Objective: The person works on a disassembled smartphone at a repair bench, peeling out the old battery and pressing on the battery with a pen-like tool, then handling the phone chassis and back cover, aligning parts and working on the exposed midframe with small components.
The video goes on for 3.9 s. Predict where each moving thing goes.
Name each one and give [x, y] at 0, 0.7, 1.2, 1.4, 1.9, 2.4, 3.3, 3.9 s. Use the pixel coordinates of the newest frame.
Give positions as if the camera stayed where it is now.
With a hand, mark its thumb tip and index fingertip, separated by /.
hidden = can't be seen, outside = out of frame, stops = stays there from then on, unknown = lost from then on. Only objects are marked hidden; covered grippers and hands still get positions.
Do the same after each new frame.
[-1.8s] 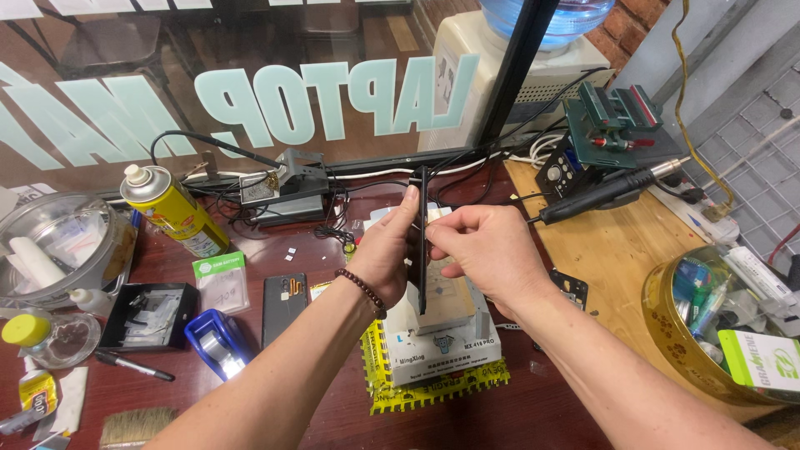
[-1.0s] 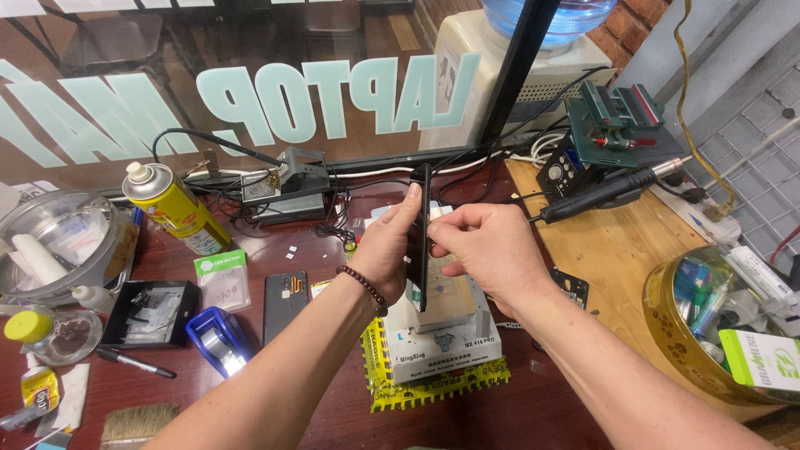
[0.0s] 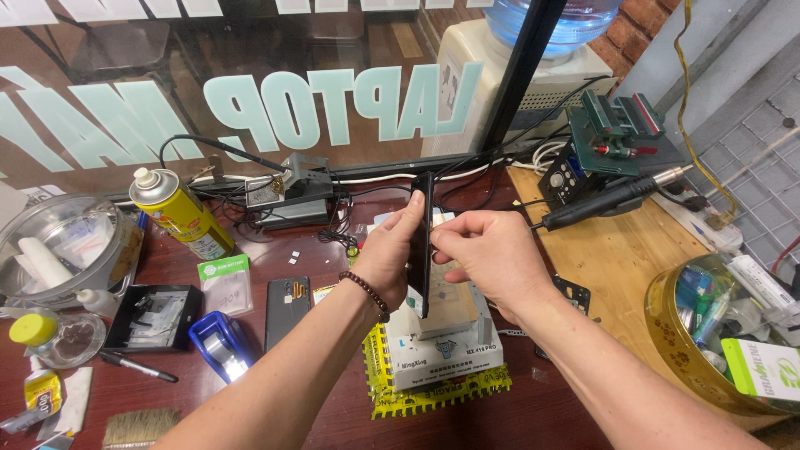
left hand: [415, 193]/[436, 214] [415, 196]/[432, 218] [415, 195]/[433, 219] [412, 210]/[424, 218] [408, 225]/[420, 210] [410, 212]/[434, 226] [392, 198]/[449, 216] [391, 203]/[451, 220]
right hand: [435, 234]/[430, 240] [435, 236]/[431, 241] [435, 236]/[431, 240] [445, 232]/[439, 230] [454, 234]/[451, 229] [433, 240]/[433, 231] [452, 228]/[452, 191] [452, 228]/[455, 194]

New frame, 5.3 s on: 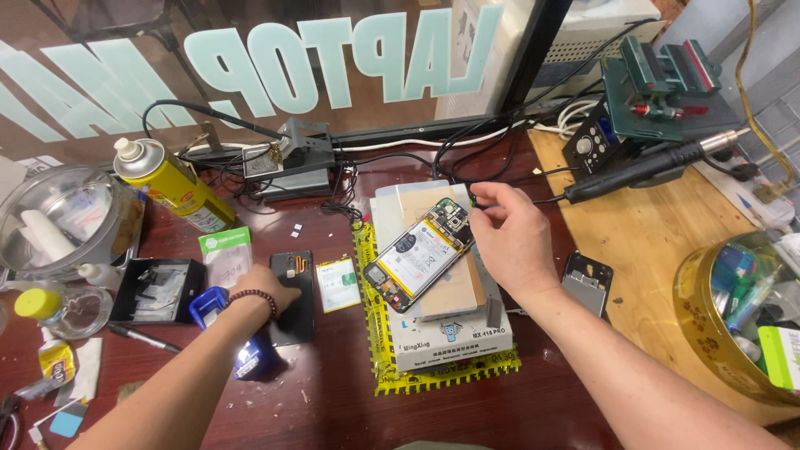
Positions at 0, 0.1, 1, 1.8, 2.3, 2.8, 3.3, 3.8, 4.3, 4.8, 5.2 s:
flat black phone back cover: [292, 297] [292, 296] [336, 193] [399, 200] [387, 206] [383, 204] [387, 205] [356, 194] [371, 195] [281, 296] [294, 295]
black phone midframe with dots and stripes: [584, 290] [584, 290] [584, 290] [584, 290] [584, 290] [584, 290] [584, 290] [584, 290] [584, 290] [584, 306] [594, 261]
left hand: [300, 294]/[269, 287] [305, 303]/[263, 281] [323, 190]/[325, 174] [385, 189]/[397, 171] [383, 197]/[388, 179] [377, 195]/[384, 181] [386, 197]/[395, 184] [341, 192]/[344, 177] [353, 192]/[357, 179] [263, 292]/[249, 286] [296, 280]/[265, 251]
right hand: [474, 214]/[477, 192] [469, 212]/[468, 190] [493, 208]/[491, 190] [452, 199]/[438, 185] [436, 210]/[431, 194] [437, 210]/[431, 205] [445, 210]/[436, 205] [565, 165]/[558, 166] [551, 226]/[552, 226] [550, 300]/[559, 305] [577, 251]/[581, 258]

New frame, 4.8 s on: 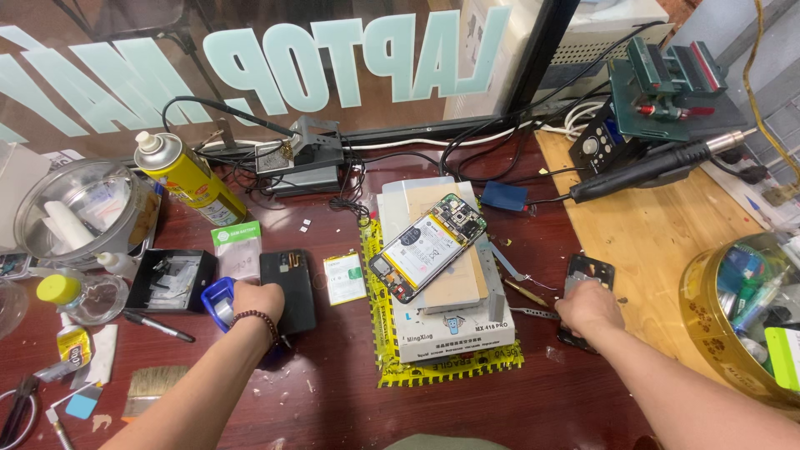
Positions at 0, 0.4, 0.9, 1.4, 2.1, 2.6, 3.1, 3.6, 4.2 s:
flat black phone back cover: [289, 291] [302, 288] [291, 273] stops
black phone midframe with dots and stripes: [586, 300] [581, 240] [437, 234] [431, 243] [431, 244] [429, 243] [432, 237] stops
left hand: [272, 287]/[257, 281] [304, 276]/[274, 247] [417, 229]/[430, 226] [403, 231]/[408, 221] [399, 232]/[409, 227] [402, 236]/[403, 230] [441, 284]/[420, 222] [438, 281]/[415, 235] [441, 285]/[417, 227]
right hand: [556, 302]/[565, 307] [583, 251]/[586, 258] [475, 247]/[470, 243] [487, 219]/[484, 223] [485, 221]/[484, 223] [484, 218]/[480, 221] [484, 218]/[482, 221] [481, 219]/[477, 220] [472, 212]/[471, 220]

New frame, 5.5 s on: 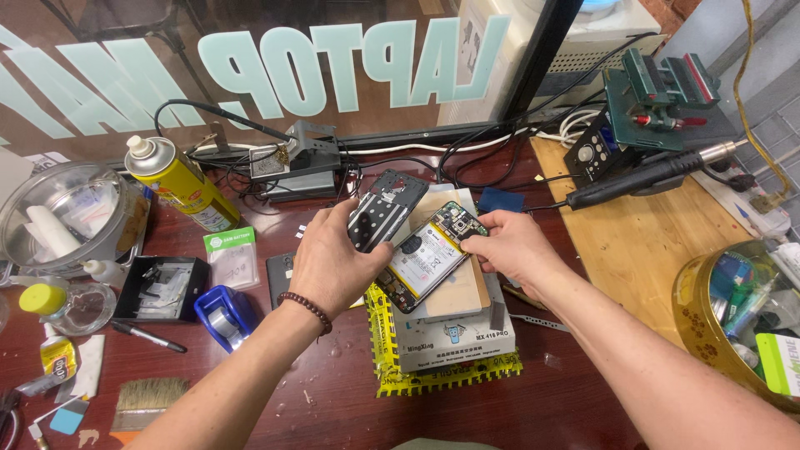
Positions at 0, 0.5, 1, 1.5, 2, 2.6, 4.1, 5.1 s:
black phone midframe with dots and stripes: [381, 215] [387, 217] [394, 222] [397, 224] [368, 203] [385, 214] [440, 248] [432, 253]
left hand: [386, 248]/[351, 201] [390, 249]/[359, 202] [397, 255]/[367, 204] [399, 257]/[368, 205] [367, 206]/[364, 202] [382, 241]/[362, 218] [438, 283]/[418, 229] [427, 282]/[397, 239]
right hand: [465, 245]/[469, 230] [465, 245]/[465, 233] [464, 245]/[465, 222] [463, 244]/[468, 224] [468, 263]/[467, 243] [475, 267]/[468, 245] [487, 216]/[480, 208] [471, 224]/[465, 220]

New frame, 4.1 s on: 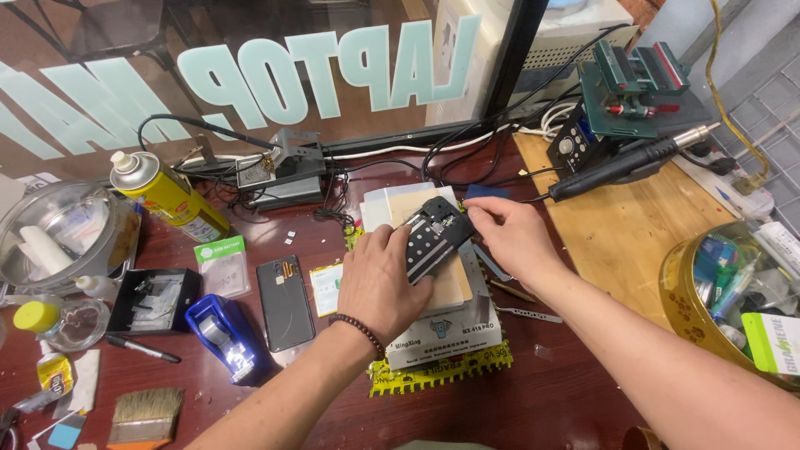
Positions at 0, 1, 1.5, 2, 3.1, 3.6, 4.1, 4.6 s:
smartphone chassis with screen and battery: hidden hidden [419, 255] [423, 242] [422, 196] [422, 211] [427, 225] [416, 235]
black phone midframe with dots and stripes: [428, 246] [421, 251] [419, 253] [423, 241] [417, 170] [421, 175] [426, 217] [416, 225]
left hand: [426, 281]/[405, 229] [416, 281]/[385, 240] [365, 262]/[373, 275] [368, 255]/[382, 248] [392, 179]/[389, 170] [406, 178]/[407, 162] [390, 218]/[384, 179] [400, 219]/[400, 211]
right hand: [473, 212]/[466, 205] [459, 222]/[453, 218] [457, 212]/[456, 225] [465, 203]/[466, 209] [427, 183]/[420, 156] [433, 179]/[431, 163] [431, 226]/[425, 208] [421, 223]/[419, 209]

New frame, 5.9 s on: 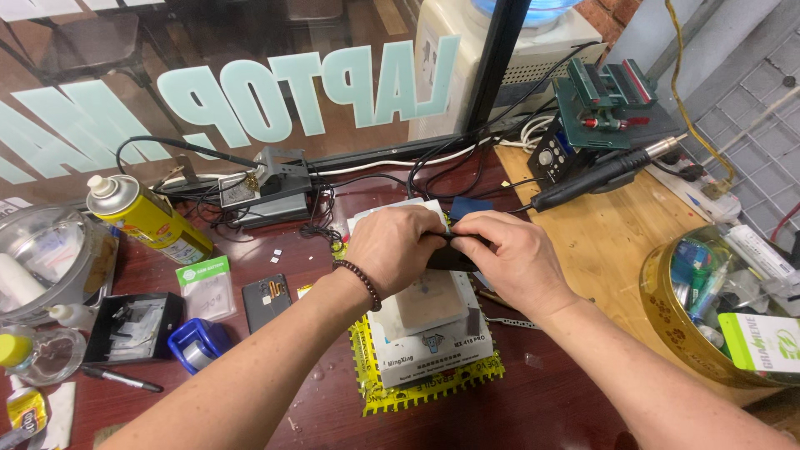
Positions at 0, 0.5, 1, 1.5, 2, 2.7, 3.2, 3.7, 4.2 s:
smartphone chassis with screen and battery: [448, 252] [447, 246] [418, 219] [426, 211] [401, 250] [431, 261] [425, 223] [396, 211] [401, 201]
black phone midframe with dots and stripes: [448, 245] [448, 237] [421, 208] [426, 209] [401, 242] [433, 253] [427, 215] [404, 209] [410, 199]
left hand: [440, 239]/[440, 235] [435, 237]/[434, 229] [422, 184]/[424, 174] [369, 180]/[379, 170] [384, 244]/[365, 199] [417, 249]/[417, 243] [369, 204]/[346, 198] [381, 201]/[379, 185] [392, 188]/[393, 171]
right hand: [461, 245]/[465, 227] [478, 243]/[485, 218] [436, 195]/[431, 177] [432, 184]/[427, 171] [420, 247]/[416, 228] [437, 259]/[441, 226] [456, 245]/[463, 231] [403, 217]/[417, 203] [428, 203]/[424, 199]

